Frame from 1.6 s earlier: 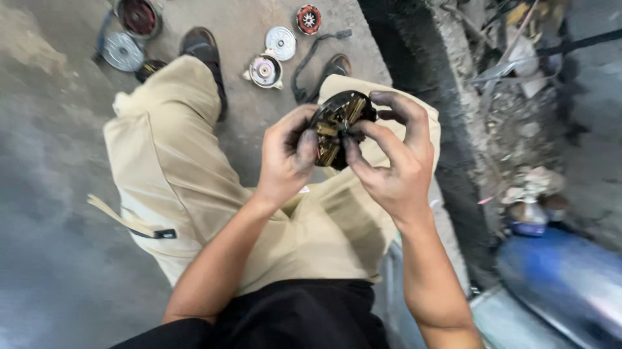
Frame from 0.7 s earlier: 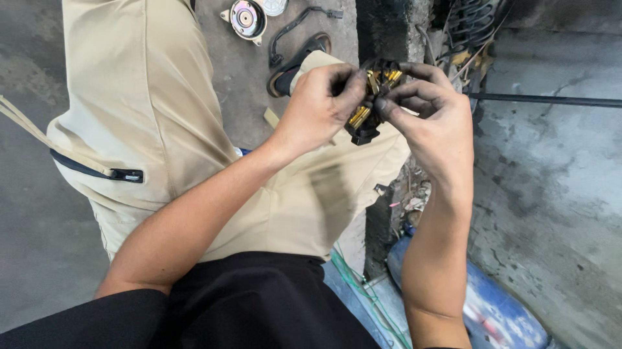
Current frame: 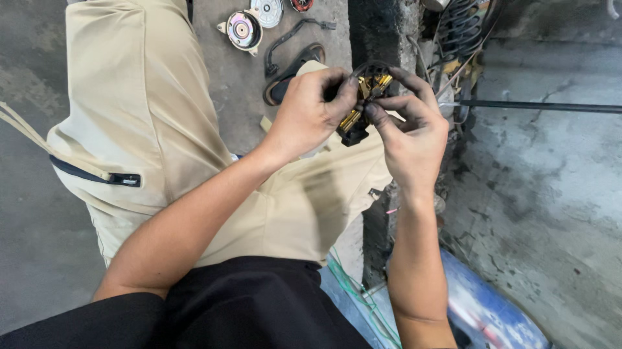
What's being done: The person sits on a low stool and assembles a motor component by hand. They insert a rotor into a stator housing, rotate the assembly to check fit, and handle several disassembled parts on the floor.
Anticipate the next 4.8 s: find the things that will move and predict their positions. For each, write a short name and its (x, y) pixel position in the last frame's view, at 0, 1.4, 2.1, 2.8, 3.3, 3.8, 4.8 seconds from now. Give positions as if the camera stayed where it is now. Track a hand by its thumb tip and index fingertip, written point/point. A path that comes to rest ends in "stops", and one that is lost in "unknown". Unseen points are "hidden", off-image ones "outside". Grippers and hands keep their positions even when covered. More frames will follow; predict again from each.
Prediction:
round black motor brush holder with brass guides: (364, 102) (424, 87) (447, 106) (418, 101) (423, 107) (427, 102) (413, 96)
left hand: (357, 79)/(350, 90) (400, 81)/(403, 71) (424, 91)/(420, 88) (406, 85)/(405, 85) (395, 76)/(401, 93) (417, 86)/(411, 95) (404, 76)/(399, 91)
right hand: (370, 106)/(377, 100) (421, 116)/(442, 112) (467, 117)/(510, 77) (481, 123)/(508, 113) (440, 134)/(460, 112) (433, 112)/(454, 107) (421, 114)/(431, 99)

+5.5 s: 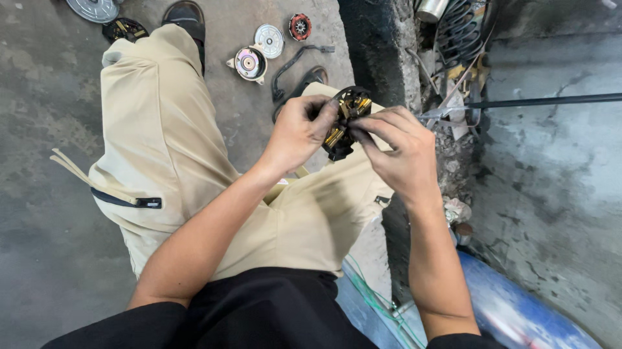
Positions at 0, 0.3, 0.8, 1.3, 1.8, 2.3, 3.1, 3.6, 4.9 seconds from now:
round black motor brush holder with brass guides: (346, 122) (345, 121) (342, 120) (345, 117) (350, 117) (363, 123) (373, 125) (366, 115) (374, 126)
left hand: (336, 105)/(341, 115) (334, 102)/(338, 116) (333, 101)/(338, 115) (334, 99)/(337, 109) (335, 99)/(340, 116) (342, 106)/(353, 111) (348, 106)/(357, 105) (342, 94)/(354, 99) (347, 115)/(352, 105)
right hand: (358, 134)/(359, 124) (353, 138)/(355, 120) (349, 133)/(352, 120) (349, 132)/(351, 117) (363, 126)/(365, 112) (381, 130)/(394, 94) (381, 141)/(397, 128) (375, 130)/(389, 115) (395, 135)/(416, 95)

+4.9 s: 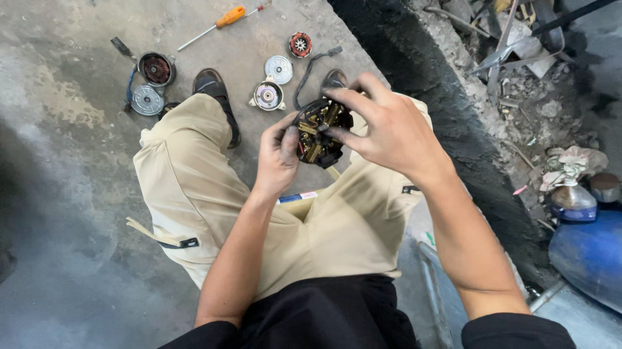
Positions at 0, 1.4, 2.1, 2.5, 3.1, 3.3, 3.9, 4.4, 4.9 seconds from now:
round black motor brush holder with brass guides: (322, 132) (496, 74) (376, 136) (373, 133) (375, 144) (376, 147) (372, 142) stops
left hand: (297, 130)/(311, 116) (477, 59)/(482, 76) (357, 119)/(374, 128) (361, 132)/(363, 125) (356, 119)/(376, 126) (357, 121)/(377, 128) (360, 119)/(371, 137) (359, 120)/(374, 133) (359, 123)/(366, 139)
right hand: (335, 135)/(333, 94) (521, 111)/(522, 96) (388, 152)/(388, 137) (382, 146)/(386, 137) (390, 163)/(383, 145) (387, 172)/(380, 149) (377, 154)/(375, 144) (382, 163)/(376, 158) (376, 155)/(375, 147)

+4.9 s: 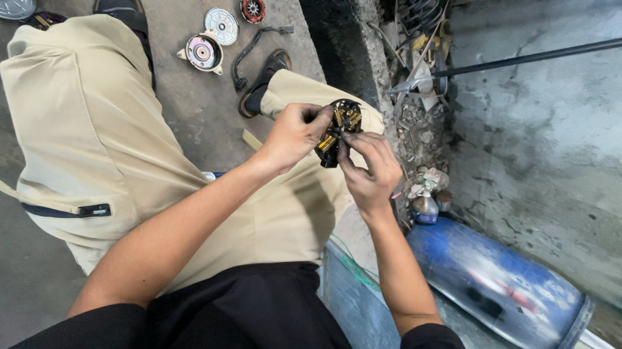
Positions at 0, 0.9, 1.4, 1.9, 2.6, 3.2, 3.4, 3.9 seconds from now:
round black motor brush holder with brass guides: (338, 131) (334, 129) (324, 121) (323, 120) (327, 123) (330, 120) (333, 126) (337, 126)
left hand: (332, 109)/(331, 128) (333, 109)/(328, 126) (325, 102)/(320, 119) (322, 101)/(321, 116) (323, 100)/(322, 118) (320, 97)/(322, 118) (320, 101)/(320, 122) (320, 107)/(322, 112)
right hand: (344, 145)/(350, 137) (345, 136)/(349, 124) (330, 135)/(331, 120) (329, 133)/(332, 123) (331, 144)/(332, 127) (342, 149)/(339, 127) (347, 152)/(345, 134) (354, 149)/(371, 126)

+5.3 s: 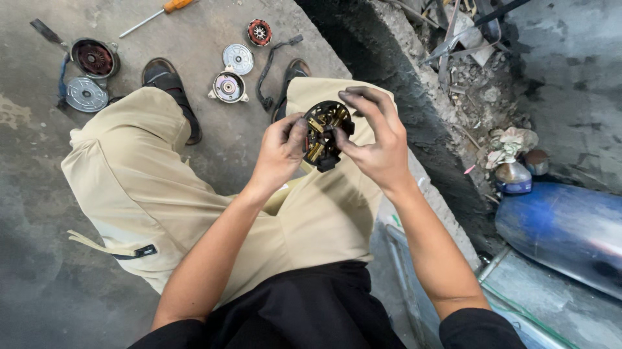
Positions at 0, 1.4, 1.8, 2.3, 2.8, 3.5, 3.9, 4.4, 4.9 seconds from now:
round black motor brush holder with brass guides: (327, 134) (323, 124) stops
left hand: (305, 120)/(314, 126) (297, 115)/(311, 111) (292, 116)/(312, 112) (293, 115)/(309, 114) (291, 118)/(307, 109) (285, 112)/(314, 109) (286, 113)/(313, 105) (289, 114)/(312, 113) (286, 114)/(307, 116)
right hand: (340, 132)/(345, 100) (328, 135)/(342, 100) (327, 136)/(347, 98) (335, 132)/(344, 95) stops

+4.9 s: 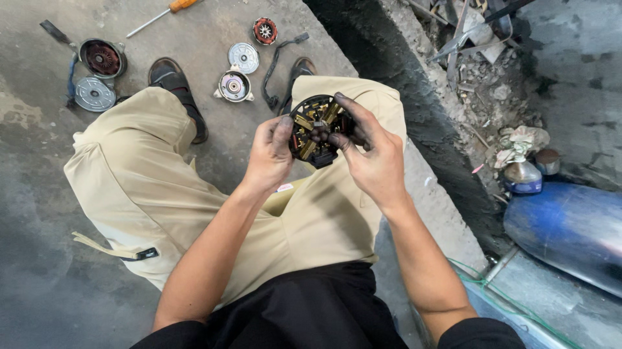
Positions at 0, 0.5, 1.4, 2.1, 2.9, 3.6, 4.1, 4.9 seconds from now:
round black motor brush holder with brass guides: (320, 129) (317, 127) (322, 132) (318, 129) (313, 121) (312, 122) (314, 125) (310, 120)
left hand: (285, 121)/(307, 123) (283, 118)/(306, 124) (297, 116)/(313, 130) (298, 118)/(310, 124) (303, 122)/(304, 118) (304, 119)/(306, 112) (306, 122)/(306, 117) (299, 116)/(301, 115)
right hand: (334, 137)/(342, 99) (331, 135)/(339, 92) (336, 131)/(341, 101) (325, 136)/(332, 123) (319, 133)/(326, 127) (320, 130)/(328, 127) (321, 132)/(323, 91) (321, 125)/(325, 117)

